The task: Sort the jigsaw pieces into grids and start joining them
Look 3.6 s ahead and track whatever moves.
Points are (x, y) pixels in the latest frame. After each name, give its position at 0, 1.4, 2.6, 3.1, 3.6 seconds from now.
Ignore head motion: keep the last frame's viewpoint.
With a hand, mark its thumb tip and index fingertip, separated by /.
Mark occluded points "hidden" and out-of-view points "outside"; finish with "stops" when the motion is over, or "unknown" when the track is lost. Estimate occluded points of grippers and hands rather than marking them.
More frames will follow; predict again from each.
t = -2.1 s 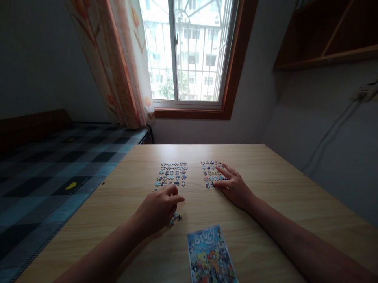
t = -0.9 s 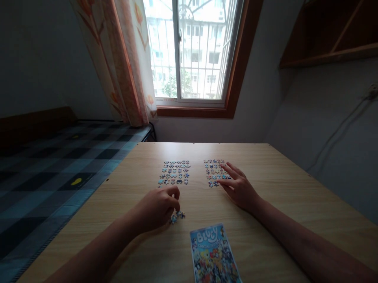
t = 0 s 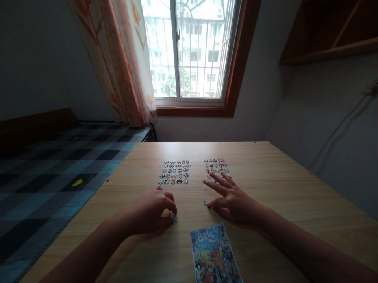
dark blue jigsaw piece: (206, 204) (222, 184) hidden (222, 184) (222, 184)
light blue jigsaw piece: (175, 219) (188, 214) (220, 210) (230, 195) (227, 184)
left hand: (169, 219)/(176, 219) (185, 217)/(186, 217) (195, 234)/(192, 236) (195, 234)/(191, 236) (196, 224)/(192, 229)
right hand: (215, 208)/(208, 209) (225, 182)/(223, 183) (228, 204)/(222, 203) (232, 195)/(230, 199) (228, 183)/(225, 184)

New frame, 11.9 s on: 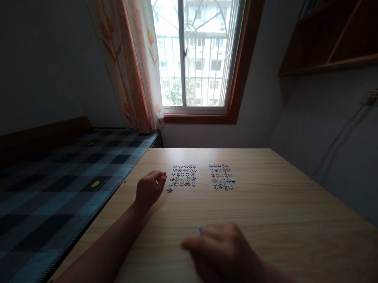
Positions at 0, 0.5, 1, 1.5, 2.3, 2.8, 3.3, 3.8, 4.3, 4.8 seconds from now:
turquoise jigsaw piece: (173, 175) (173, 175) (173, 175) (173, 175) (173, 175) (173, 175) (173, 175) (173, 175) (173, 175) (165, 175)
left hand: (166, 175)/(165, 182) (160, 175)/(161, 180) (159, 169)/(161, 174) (163, 170)/(164, 175) (163, 170)/(164, 176) (163, 171)/(164, 177) (163, 171)/(164, 177) (163, 172)/(164, 177) (171, 174)/(172, 176) (164, 177)/(165, 176)

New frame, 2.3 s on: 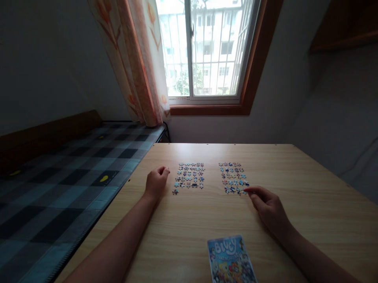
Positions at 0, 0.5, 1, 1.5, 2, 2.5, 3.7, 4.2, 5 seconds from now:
turquoise jigsaw piece: (180, 175) (180, 175) (180, 175) (180, 175) (178, 174) (170, 174) (190, 185) (223, 203) (223, 203)
left hand: (168, 169)/(169, 175) (168, 169)/(169, 175) (168, 169)/(169, 175) (168, 170)/(169, 175) (176, 172)/(178, 174) (169, 175)/(171, 173) (190, 185)/(189, 186) (214, 196)/(217, 196) (211, 213)/(215, 206)
right hand: (249, 194)/(244, 192) (248, 193)/(244, 192) (248, 193)/(243, 192) (248, 193)/(243, 192) (247, 193)/(242, 191) (247, 192)/(242, 190) (244, 191)/(238, 189) (238, 200)/(229, 198) (231, 204)/(223, 201)

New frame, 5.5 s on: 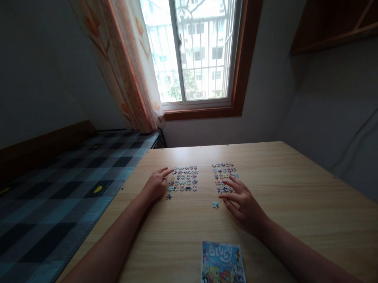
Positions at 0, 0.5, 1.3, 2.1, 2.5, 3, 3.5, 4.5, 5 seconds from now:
left hand: (166, 177)/(173, 171) (171, 177)/(174, 174) (162, 176)/(166, 166) (163, 175)/(167, 168) (164, 175)/(167, 168) (166, 175)/(169, 170) stops
right hand: (226, 200)/(218, 199) (226, 200)/(219, 199) (224, 206)/(220, 205) (229, 199)/(225, 200) (239, 187)/(235, 186) (247, 181)/(245, 183) (247, 180)/(245, 182) (248, 180)/(247, 183) (246, 182)/(245, 184)

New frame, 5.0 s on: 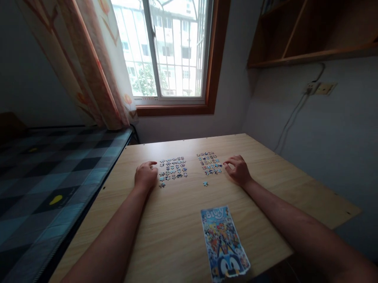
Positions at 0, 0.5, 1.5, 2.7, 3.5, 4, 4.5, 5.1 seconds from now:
left hand: (153, 169)/(156, 164) (151, 169)/(154, 164) (152, 169)/(153, 164) (150, 170)/(152, 166) (150, 167)/(153, 167) (171, 163)/(170, 162) (177, 161)/(176, 160) (177, 163)/(176, 162)
right hand: (225, 163)/(225, 166) (223, 167)/(222, 169) (216, 185)/(207, 180) (216, 180)/(208, 178) (219, 178)/(213, 180) stops

